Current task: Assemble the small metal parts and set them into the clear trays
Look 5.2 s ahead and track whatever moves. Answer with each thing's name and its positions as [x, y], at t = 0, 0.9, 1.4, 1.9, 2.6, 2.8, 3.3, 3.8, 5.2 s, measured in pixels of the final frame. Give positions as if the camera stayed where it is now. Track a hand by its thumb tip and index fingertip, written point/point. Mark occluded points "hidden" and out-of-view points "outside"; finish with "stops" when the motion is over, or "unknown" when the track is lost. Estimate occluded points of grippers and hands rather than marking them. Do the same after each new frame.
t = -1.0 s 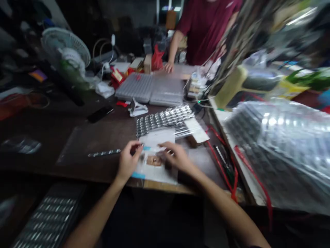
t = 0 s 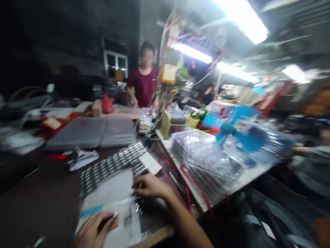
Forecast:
small silver metal part: [113, 216] [59, 214] stops
small silver metal part: hidden hidden hidden [97, 198] [99, 210] [105, 200] [103, 206] [108, 208] [118, 203]
left hand: [113, 216]/[115, 215] [54, 215]/[56, 212] [92, 181]/[93, 180] [94, 203]/[100, 196] [103, 207]/[105, 204] [102, 206]/[105, 205] [103, 205]/[106, 202] [109, 208]/[108, 206] [117, 203]/[116, 204]
right hand: [137, 191]/[132, 189] [140, 194]/[138, 196] [139, 198]/[137, 196] [138, 198]/[137, 200] [113, 207]/[107, 211] [112, 215]/[106, 217] [136, 191]/[133, 192] [133, 189]/[129, 192] [132, 197]/[132, 196]

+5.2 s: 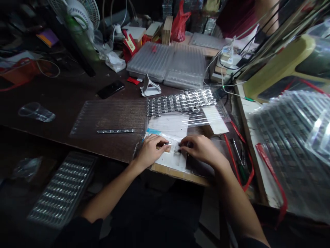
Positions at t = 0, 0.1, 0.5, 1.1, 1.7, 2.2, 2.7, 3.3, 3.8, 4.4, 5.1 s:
small silver metal part: [169, 144] [168, 143] [169, 146] [142, 129] [140, 130] hidden hidden hidden hidden hidden hidden
small silver metal part: hidden hidden hidden hidden hidden hidden [158, 121] [160, 146] [161, 146] [157, 136] [169, 145]
left hand: [168, 144]/[167, 144] [168, 144]/[167, 145] [168, 146]/[167, 148] [139, 131]/[141, 130] [139, 130]/[139, 130] [146, 121]/[147, 120] [156, 121]/[158, 120] [162, 146]/[161, 143] [162, 146]/[162, 145] [157, 138]/[157, 136] [168, 145]/[167, 145]
right hand: [181, 146]/[180, 145] [182, 149]/[180, 147] [186, 148]/[180, 148] [165, 147]/[161, 147] [188, 141]/[186, 138] [190, 144]/[190, 148] [190, 145]/[187, 148] [171, 141]/[167, 141] [168, 142]/[164, 143] [164, 150]/[156, 146] [185, 145]/[185, 141]

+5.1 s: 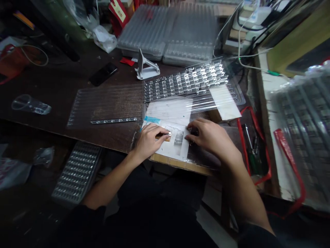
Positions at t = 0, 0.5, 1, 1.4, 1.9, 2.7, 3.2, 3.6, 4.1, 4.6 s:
small silver metal part: [169, 134] [140, 116] [130, 119] hidden hidden hidden hidden hidden hidden hidden
small silver metal part: hidden hidden hidden hidden hidden [147, 101] [161, 131] [161, 134] [156, 126] [168, 132]
left hand: [168, 134]/[167, 134] [140, 117]/[141, 117] [128, 118]/[128, 119] [143, 103]/[144, 102] [145, 97]/[147, 97] [148, 102]/[147, 101] [158, 131]/[159, 130] [162, 136]/[161, 135] [154, 127]/[155, 126] [168, 134]/[166, 134]
right hand: [187, 134]/[188, 129] [185, 130]/[184, 131] [165, 135]/[160, 135] [165, 138]/[162, 137] [195, 131]/[197, 125] [173, 132]/[165, 133] [169, 129]/[164, 130] [171, 131]/[164, 131] [162, 140]/[157, 140] [188, 134]/[189, 132]

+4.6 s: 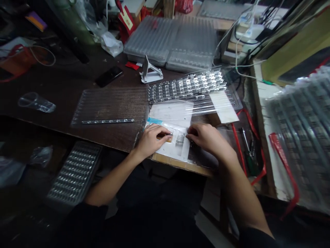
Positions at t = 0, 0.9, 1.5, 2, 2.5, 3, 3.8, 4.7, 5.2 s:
small silver metal part: [170, 134] [145, 118] [141, 120] hidden hidden hidden hidden hidden hidden
small silver metal part: hidden hidden hidden hidden hidden [181, 102] [163, 135] [159, 130] [158, 128]
left hand: [170, 135]/[169, 135] [145, 119]/[144, 117] [138, 119]/[139, 120] [153, 114]/[155, 113] [203, 96]/[201, 95] [179, 104]/[183, 100] [163, 136]/[164, 133] [160, 131]/[160, 129] [158, 129]/[159, 128]
right hand: [189, 136]/[190, 135] [168, 136]/[161, 137] [166, 140]/[159, 137] [197, 129]/[194, 130] [191, 130]/[188, 131] [190, 129]/[186, 129] [171, 131]/[169, 132] [170, 134]/[165, 135] [168, 134]/[164, 135]

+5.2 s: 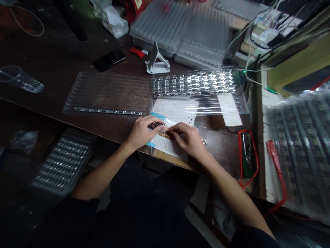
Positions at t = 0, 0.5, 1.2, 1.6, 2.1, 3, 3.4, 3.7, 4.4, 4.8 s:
small silver metal part: [163, 124] [164, 126] [168, 132] [161, 123] [166, 121] [175, 133] [169, 121] [148, 112] [147, 114] [143, 113]
left hand: [164, 126]/[164, 124] [164, 127]/[165, 125] [168, 135]/[168, 131] [160, 122]/[161, 121] [166, 122]/[167, 121] [175, 133]/[173, 133] [165, 121]/[166, 120] [146, 111]/[145, 111] [146, 112]/[144, 113] [142, 112]/[141, 113]
right hand: [173, 132]/[168, 132] [169, 137]/[165, 133] [175, 131]/[171, 131] [169, 135]/[165, 134] [170, 136]/[167, 135] [193, 136]/[190, 137] [196, 134]/[192, 133] [185, 129]/[179, 129] [169, 135]/[162, 133] [193, 134]/[192, 132]

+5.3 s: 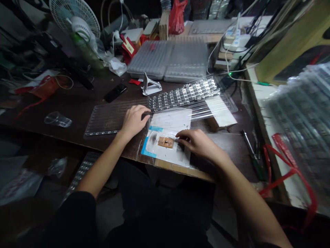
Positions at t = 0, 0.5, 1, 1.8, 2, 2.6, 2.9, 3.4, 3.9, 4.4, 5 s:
small silver metal part: hidden [151, 118] [162, 140] [162, 139] [158, 138] [170, 140] [171, 142] [171, 140] [169, 139] [142, 120] [142, 127]
left hand: [148, 116]/[150, 114] [150, 119]/[151, 118] [160, 141]/[161, 138] [159, 140]/[160, 138] [157, 140]/[158, 138] [170, 141]/[169, 141] [171, 143]/[171, 142] [170, 143]/[170, 142] [169, 141]/[167, 142] [140, 123]/[141, 120] [140, 127]/[140, 128]
right hand: [181, 140]/[176, 141] [171, 139]/[167, 140] [172, 138]/[169, 138] [170, 140]/[166, 141] [166, 145]/[163, 143] [183, 133]/[181, 132] [187, 136]/[183, 137] [186, 134]/[183, 134] [179, 137]/[176, 138] [167, 145]/[163, 144] [192, 129]/[190, 128]

